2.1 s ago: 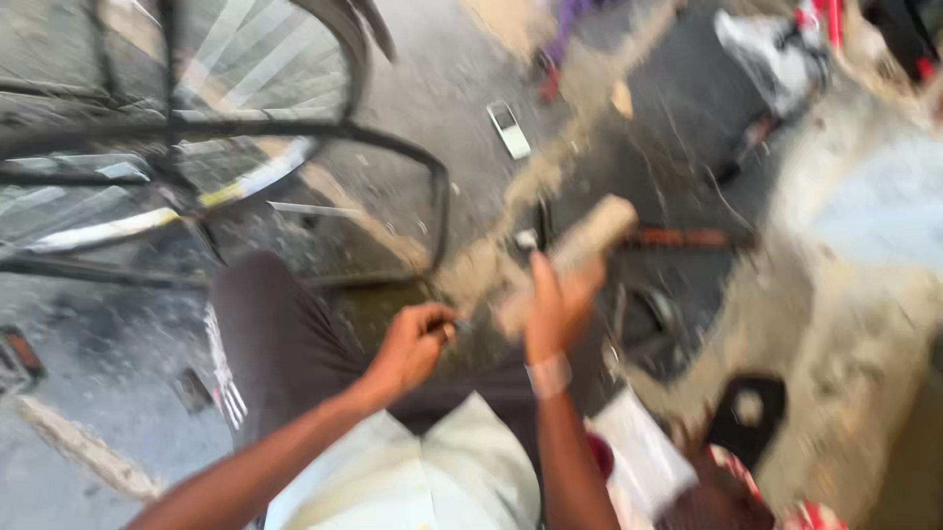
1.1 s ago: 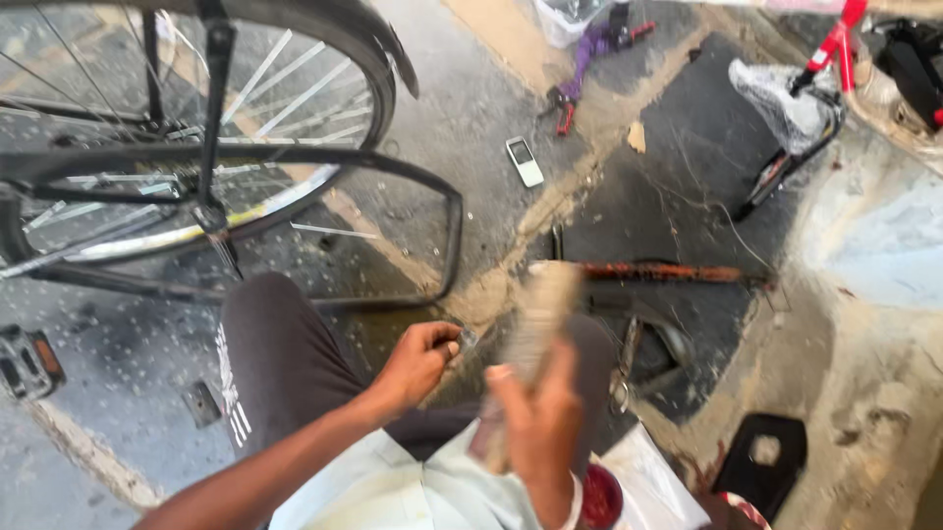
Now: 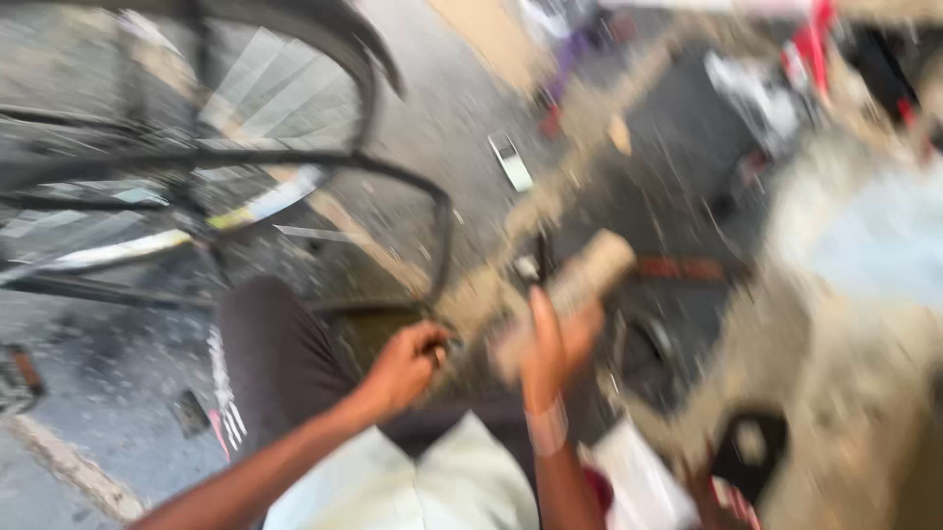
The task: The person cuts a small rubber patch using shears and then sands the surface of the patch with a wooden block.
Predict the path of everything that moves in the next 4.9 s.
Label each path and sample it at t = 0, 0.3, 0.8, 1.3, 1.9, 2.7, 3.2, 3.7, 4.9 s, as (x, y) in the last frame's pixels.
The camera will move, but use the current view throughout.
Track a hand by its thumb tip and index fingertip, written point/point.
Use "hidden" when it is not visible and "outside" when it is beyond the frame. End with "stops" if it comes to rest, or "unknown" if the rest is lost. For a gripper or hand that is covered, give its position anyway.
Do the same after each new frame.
wooden sanding block: (563, 303) (534, 324) (524, 341) (494, 295) (486, 286) (495, 366) (528, 304) (505, 355) (538, 311)
small black rubber patch: (449, 344) (451, 364) (454, 343) (439, 352) (438, 345) (446, 332) (446, 350) (449, 333) (443, 344)
left hand: (447, 353)/(457, 341) (447, 367)/(460, 354) (449, 360)/(463, 351) (442, 354)/(452, 345) (439, 351)/(450, 339) (429, 340)/(440, 329) (440, 353)/(455, 342) (444, 348)/(453, 344) (433, 347)/(443, 334)
right hand: (515, 292)/(536, 294) (511, 316)/(532, 297) (492, 334)/(518, 299) (489, 318)/(513, 294) (487, 303)/(507, 290) (487, 331)/(510, 301) (495, 310)/(515, 288) (478, 350)/(503, 302) (504, 313)/(521, 293)

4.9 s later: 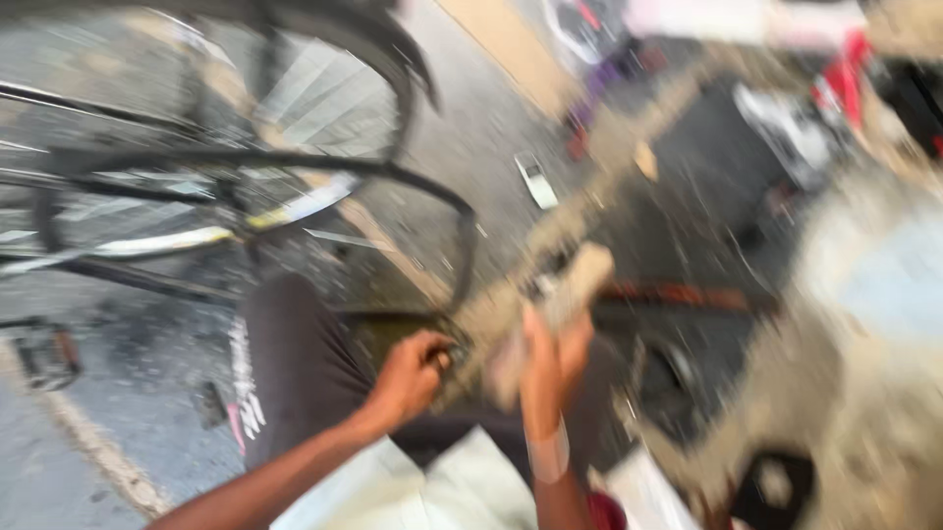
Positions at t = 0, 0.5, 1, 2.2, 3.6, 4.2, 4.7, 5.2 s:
wooden sanding block: (550, 325) (485, 344) (494, 327) (485, 323) (515, 302) (496, 334) (531, 286) (500, 386)
left hand: (443, 356)/(454, 343) (447, 362)/(459, 350) (453, 362)/(462, 354) (446, 360)/(456, 351) (453, 366)/(462, 358) (459, 372)/(467, 365) (442, 359)/(450, 353) (442, 359)/(453, 348)
right hand: (516, 325)/(534, 307) (482, 336)/(516, 313) (490, 330)/(505, 301) (485, 333)/(508, 306) (501, 324)/(526, 301) (487, 342)/(502, 314) (504, 314)/(521, 306) (501, 364)/(525, 340)

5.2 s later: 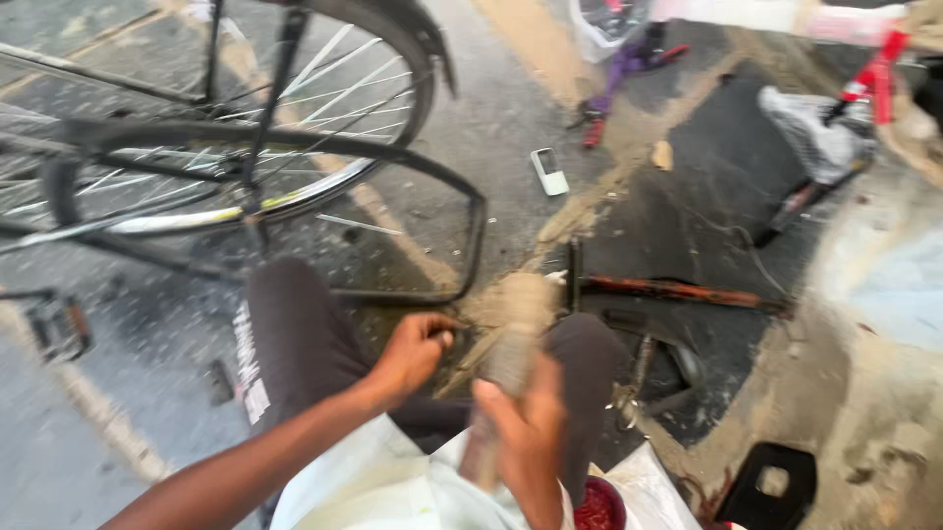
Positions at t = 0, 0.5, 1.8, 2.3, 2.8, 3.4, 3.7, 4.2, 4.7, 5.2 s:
wooden sanding block: (508, 375) (555, 297) (482, 342) (566, 340) (494, 313) (539, 350) (555, 341) (491, 318) (554, 349) (513, 325)
small black rubber patch: (458, 336) (463, 354) (453, 355) (467, 342) (462, 343) (461, 325) (464, 337) (456, 351) (463, 340) (468, 360)
left hand: (450, 345)/(462, 335) (457, 361)/(469, 351) (451, 346)/(459, 336) (459, 341)/(467, 329) (456, 350)/(464, 343) (451, 332)/(459, 326) (455, 335)/(464, 328) (453, 345)/(467, 334) (451, 344)/(467, 336) (459, 360)/(477, 353)
right hand: (511, 354)/(535, 331) (528, 309)/(550, 304) (495, 322)/(510, 312) (537, 319)/(552, 308) (483, 326)/(498, 299) (521, 332)/(532, 314) (524, 321)/(537, 313) (507, 327)/(516, 306) (528, 328)/(542, 319) (512, 329)/(534, 308)

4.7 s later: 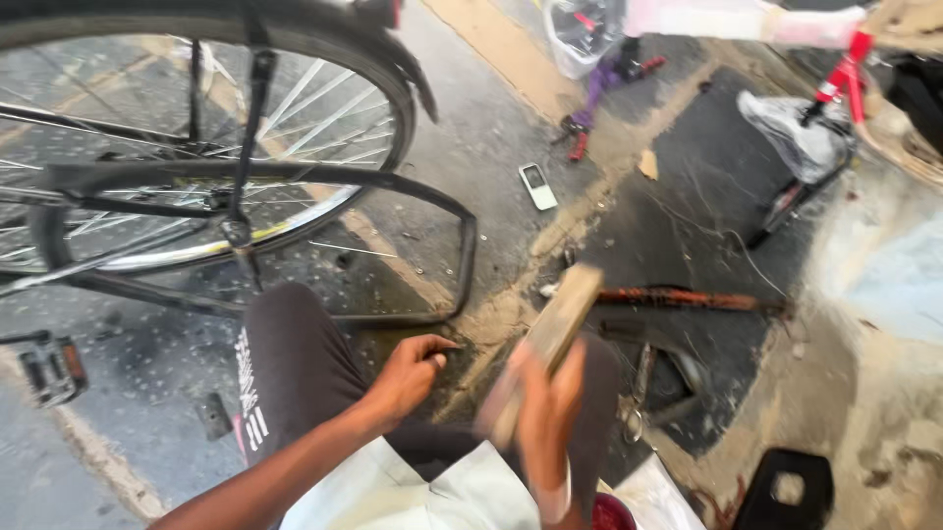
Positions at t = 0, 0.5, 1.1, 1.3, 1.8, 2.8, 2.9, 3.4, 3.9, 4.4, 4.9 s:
wooden sanding block: (541, 353) (499, 332) (513, 393) (539, 285) (516, 383) (555, 336) (490, 375) (545, 296) (504, 333) (536, 310) (509, 332)
small black rubber patch: (452, 350) (458, 370) (462, 350) (454, 355) (458, 340) (462, 359) (464, 354) (452, 353) (467, 343) (471, 372) (468, 342)
left hand: (440, 355)/(456, 346) (449, 371)/(468, 362) (454, 359)/(461, 355) (452, 365)/(461, 354) (448, 360)/(454, 349) (451, 358)/(460, 352) (449, 357)/(459, 352) (448, 360)/(460, 350) (459, 364)/(471, 355) (466, 376)/(476, 367) (459, 357)/(466, 352)
right hand: (514, 334)/(528, 324) (499, 337)/(519, 314) (494, 367)/(511, 335) (513, 328)/(536, 305) (508, 370)/(529, 346) (524, 329)/(541, 315) (500, 346)/(526, 325) (521, 339)/(541, 319) (502, 340)/(517, 318) (526, 327)/(544, 310) (502, 334)/(519, 316)

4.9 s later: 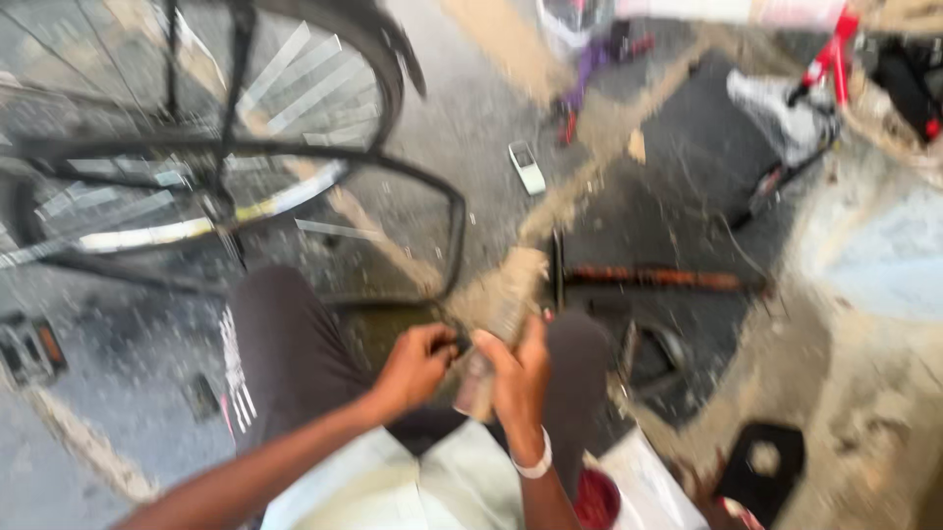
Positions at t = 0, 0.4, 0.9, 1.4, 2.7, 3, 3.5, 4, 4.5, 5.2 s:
wooden sanding block: (501, 333) (518, 362) (487, 354) (531, 346) (486, 319) (475, 354) (533, 337) (480, 383) (547, 325) (527, 283)
small black rubber patch: (460, 343) (465, 345) (455, 370) (461, 357) (443, 362) (448, 365) (461, 365) (456, 364) (453, 366) (449, 343)
right hand: (493, 335)/(511, 317) (494, 352)/(511, 331) (501, 348)/(519, 324) (517, 337)/(533, 316) (487, 332)/(506, 312) (493, 333)/(509, 318) (507, 326)/(521, 313) (477, 357)/(494, 332) (517, 330)/(532, 318) (523, 363)/(541, 342)

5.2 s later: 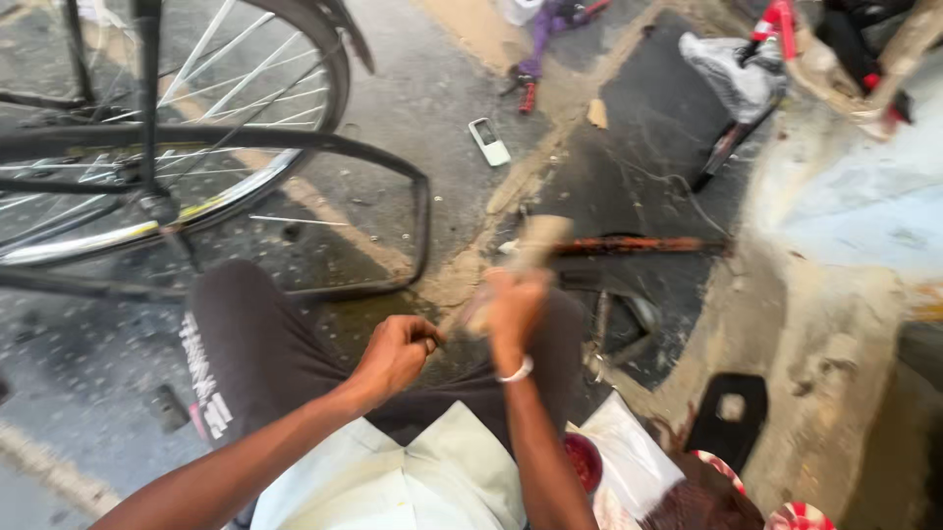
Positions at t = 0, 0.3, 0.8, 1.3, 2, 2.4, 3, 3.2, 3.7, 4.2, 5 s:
wooden sanding block: (513, 275) (479, 306) (520, 356) (486, 325) (497, 331) (494, 318) (518, 390) (540, 299) (487, 329) (508, 297) (501, 338)
small black rubber patch: (438, 339) (437, 352) (438, 341) (452, 356) (452, 378) (458, 362) (448, 346) (443, 355) (453, 346) (445, 361) (449, 352)
left hand: (439, 357)/(449, 355) (437, 360)/(449, 355) (426, 352)/(440, 345) (446, 371)/(456, 366) (452, 371)/(464, 363) (454, 370)/(464, 367) (436, 354)/(450, 350) (437, 368)/(453, 358) (451, 364)/(462, 356) stops
right hand: (512, 355)/(529, 334) (499, 339)/(518, 320) (486, 335)/(507, 319) (480, 336)/(492, 313) (493, 343)/(507, 330) (485, 339)/(497, 314) (508, 351)/(513, 336) (517, 330)/(526, 319) (486, 337)/(502, 311) (514, 348)/(536, 323) (493, 334)/(508, 315)

